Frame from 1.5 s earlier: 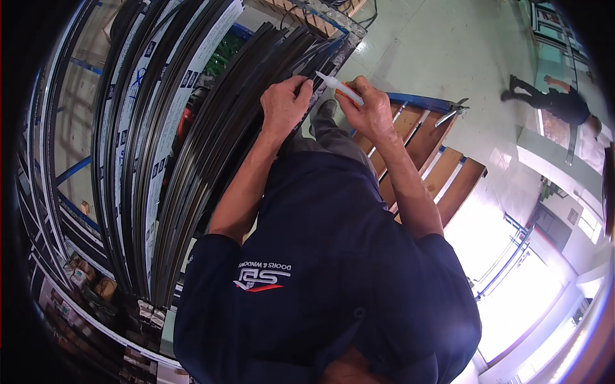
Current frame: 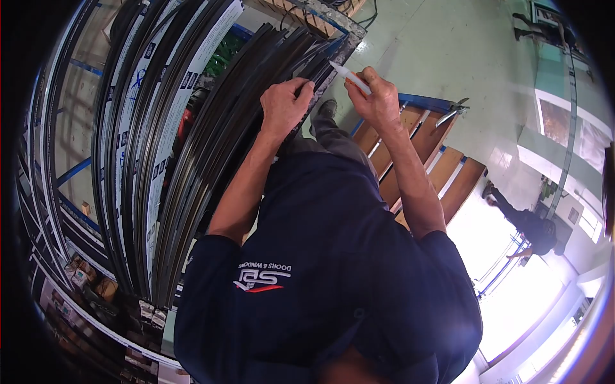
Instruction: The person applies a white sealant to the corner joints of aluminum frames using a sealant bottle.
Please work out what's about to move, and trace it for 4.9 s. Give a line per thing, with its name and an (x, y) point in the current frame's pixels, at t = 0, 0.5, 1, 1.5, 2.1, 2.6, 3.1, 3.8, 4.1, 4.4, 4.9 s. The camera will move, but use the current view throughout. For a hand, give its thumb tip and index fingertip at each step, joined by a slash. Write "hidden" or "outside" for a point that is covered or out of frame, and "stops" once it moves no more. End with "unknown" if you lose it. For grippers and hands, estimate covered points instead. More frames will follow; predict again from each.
white sealant bottle with orange label: (353, 79) (337, 92) (342, 84) (348, 80) (356, 77) (369, 69) (338, 55) stops
left hand: (311, 83)/(308, 84) (300, 76)/(299, 94) (297, 77)/(300, 94) (299, 76)/(300, 94) (302, 78)/(303, 94) (325, 92)/(317, 86) (324, 92)/(318, 85) (317, 112)/(314, 92) (289, 147)/(285, 129) (265, 181)/(258, 168) (339, 105)/(333, 83)
right hand: (348, 84)/(360, 82) (332, 99)/(344, 96) (337, 89)/(349, 88) (342, 85)/(353, 82) (351, 83)/(359, 75) (358, 74)/(356, 68) (329, 65)/(335, 57) stops

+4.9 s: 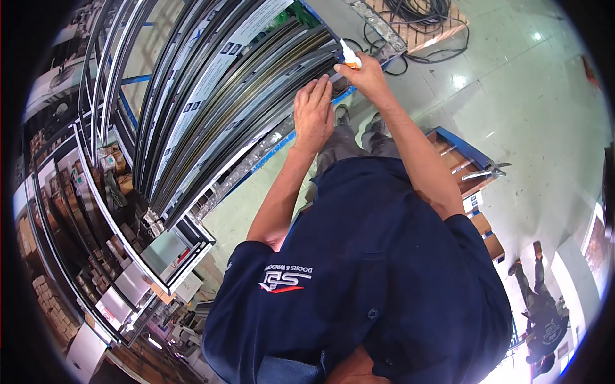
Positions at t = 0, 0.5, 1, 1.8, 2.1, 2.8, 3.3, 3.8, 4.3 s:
white sealant bottle with orange label: (351, 58) (363, 72) (361, 75) (359, 76) (360, 77) (359, 76) (368, 76) (348, 83) (347, 84)
left hand: (331, 106)/(329, 83) (332, 109)/(332, 82) (338, 110)/(338, 81) (342, 106)/(336, 90) (342, 106)/(337, 91) (344, 108)/(337, 96) (342, 110)/(334, 98) stops
right hand: (335, 66)/(348, 62) (349, 78)/(347, 67) (348, 81)/(347, 70) (347, 85)/(347, 73) (348, 86)/(346, 73) (349, 86)/(347, 59) (356, 84)/(354, 61) (346, 92)/(340, 62) (345, 91)/(338, 63)

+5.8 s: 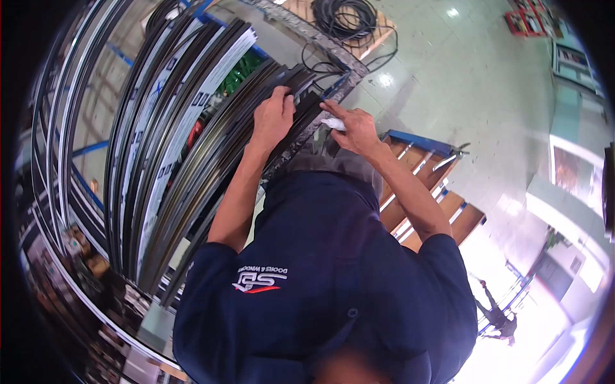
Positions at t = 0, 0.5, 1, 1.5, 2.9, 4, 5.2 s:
white sealant bottle with orange label: (335, 124) (334, 124) (334, 125) (339, 106) (315, 112) (318, 114) (315, 110)
left hand: (292, 99)/(289, 94) (298, 107)/(293, 93) (298, 111)/(289, 102) (288, 107)/(286, 100) stops
right hand: (337, 131)/(324, 102) (335, 132)/(326, 102) (336, 131)/(327, 102) (336, 116)/(341, 101) (311, 117)/(321, 112) (315, 119)/(325, 113) (312, 114)/(323, 110)

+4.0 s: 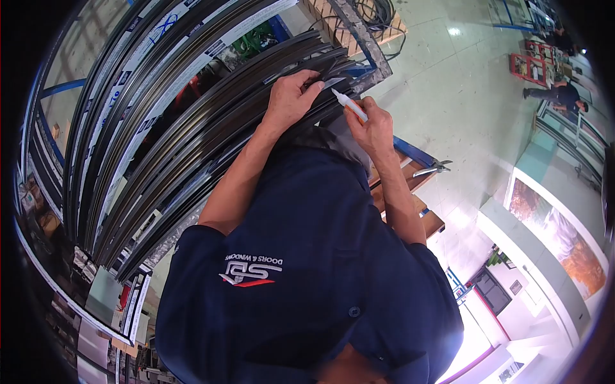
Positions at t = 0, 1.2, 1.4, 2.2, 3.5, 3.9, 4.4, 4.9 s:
white sealant bottle with orange label: (352, 106) (354, 102) (355, 101) (348, 94) (355, 87) (363, 83) (346, 96) (351, 89)
left hand: (321, 85)/(317, 76) (322, 86)/(318, 76) (320, 83)/(320, 78) (321, 80)/(320, 84) (318, 84)/(317, 81) (316, 80)/(318, 86) (314, 76)/(318, 90) (312, 77)/(316, 91)
right hand: (348, 109)/(358, 107) (350, 105)/(361, 104) (351, 105)/(360, 103) (342, 99)/(353, 95) (350, 91)/(361, 87) (357, 86)/(366, 79) (340, 101)/(351, 94) (344, 94)/(355, 88)

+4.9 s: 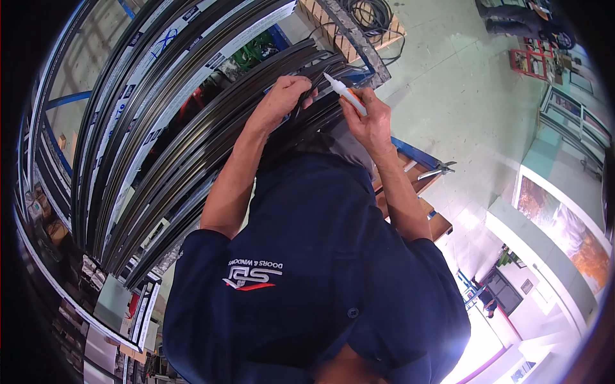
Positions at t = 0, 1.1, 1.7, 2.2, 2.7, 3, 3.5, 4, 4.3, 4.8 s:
white sealant bottle with orange label: (348, 95) (385, 89) (356, 78) (355, 78) (355, 78) (354, 78) (376, 85) (368, 91) (368, 90) (363, 89)
left hand: (310, 85)/(314, 99) (327, 105)/(327, 95) (328, 104)/(321, 98) (328, 117)/(330, 96) (266, 159)/(268, 141) (273, 159)/(273, 137) (328, 125)/(332, 100) (332, 123)/(330, 103) (334, 121)/(327, 105) (336, 116)/(324, 104)
right hand: (341, 100)/(351, 94) (373, 93)/(374, 87) (339, 86)/(351, 81) (340, 86)/(349, 79) (341, 86)/(349, 82) (340, 86)/(347, 83) (364, 85)/(359, 81) (359, 97)/(356, 85) stops

